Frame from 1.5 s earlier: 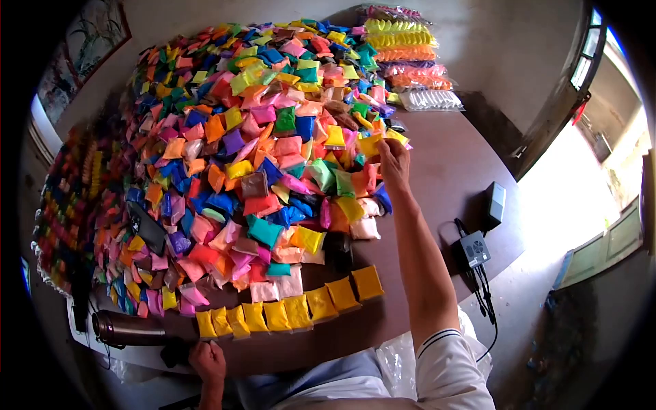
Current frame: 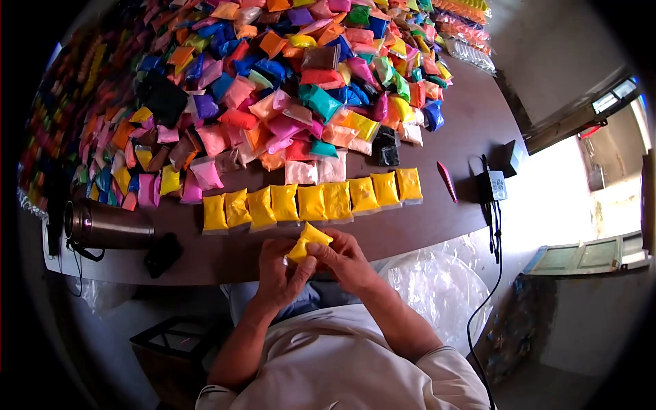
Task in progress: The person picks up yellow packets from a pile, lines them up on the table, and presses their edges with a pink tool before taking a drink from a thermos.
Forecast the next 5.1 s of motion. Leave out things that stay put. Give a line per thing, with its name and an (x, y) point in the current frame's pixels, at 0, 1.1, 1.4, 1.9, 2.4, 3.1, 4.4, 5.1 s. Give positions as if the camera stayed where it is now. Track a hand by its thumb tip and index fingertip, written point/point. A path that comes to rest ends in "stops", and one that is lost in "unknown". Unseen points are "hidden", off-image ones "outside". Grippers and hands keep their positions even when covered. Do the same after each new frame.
yellow packet: (309, 243) (322, 241) (320, 240) (323, 243) (321, 240) (321, 241) (323, 240) (306, 234)
left hand: (312, 256)/(303, 247) (303, 249)/(301, 259) (306, 249)/(301, 258) (307, 250)/(302, 259) (305, 247)/(302, 257) (305, 248)/(301, 259) (307, 248)/(302, 258) (295, 244)/(293, 259)
right hand: (314, 242)/(303, 236) (323, 236)/(318, 228) (324, 233)/(314, 226) (318, 235)/(309, 232) (312, 245)/(305, 249) (315, 239)/(308, 236) (318, 234)/(311, 229) (401, 286)/(405, 277)

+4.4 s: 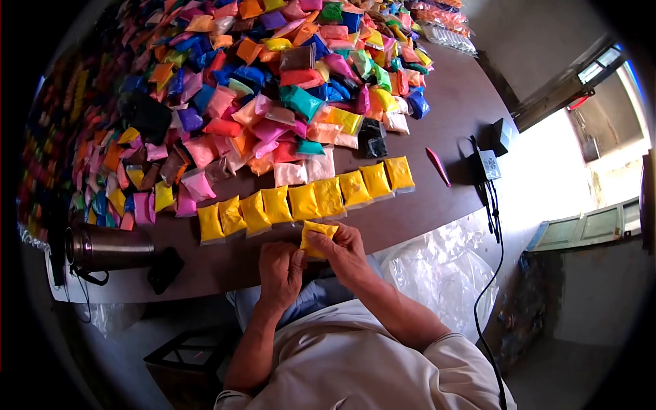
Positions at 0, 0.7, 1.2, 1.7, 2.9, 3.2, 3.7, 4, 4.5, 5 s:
yellow packet: (318, 238) (302, 233) (300, 234) (370, 283) (366, 290) (367, 292) (370, 296) (366, 297) (367, 298) (363, 294)
left hand: (303, 248)/(299, 258) (291, 245)/(291, 260) (291, 244)/(290, 258) (358, 296)/(350, 305) (347, 292)/(352, 303) (360, 299)/(355, 307) (362, 304)/(355, 309) (362, 305)/(354, 307) (360, 304)/(351, 315) (355, 297)/(350, 310)
right hand: (312, 232)/(305, 228) (401, 275)/(404, 266) (404, 277)/(403, 273) (382, 272)/(366, 281) (375, 298)/(366, 288) (370, 299)/(365, 294) (375, 291)/(365, 298) (370, 290)/(361, 305) stops

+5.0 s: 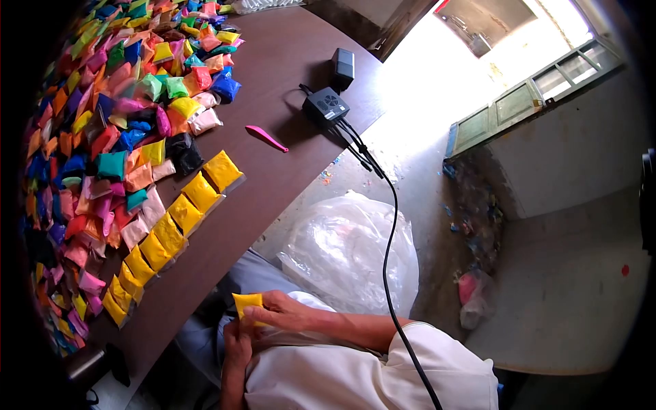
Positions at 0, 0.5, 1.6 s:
yellow packet: (249, 307) (248, 317) (247, 149)
left hand: (244, 314)/(256, 325) (251, 316)/(264, 313) (246, 306)/(254, 321)
right hand: (246, 307)/(249, 317) (255, 322)/(235, 309) (249, 149)/(252, 137)

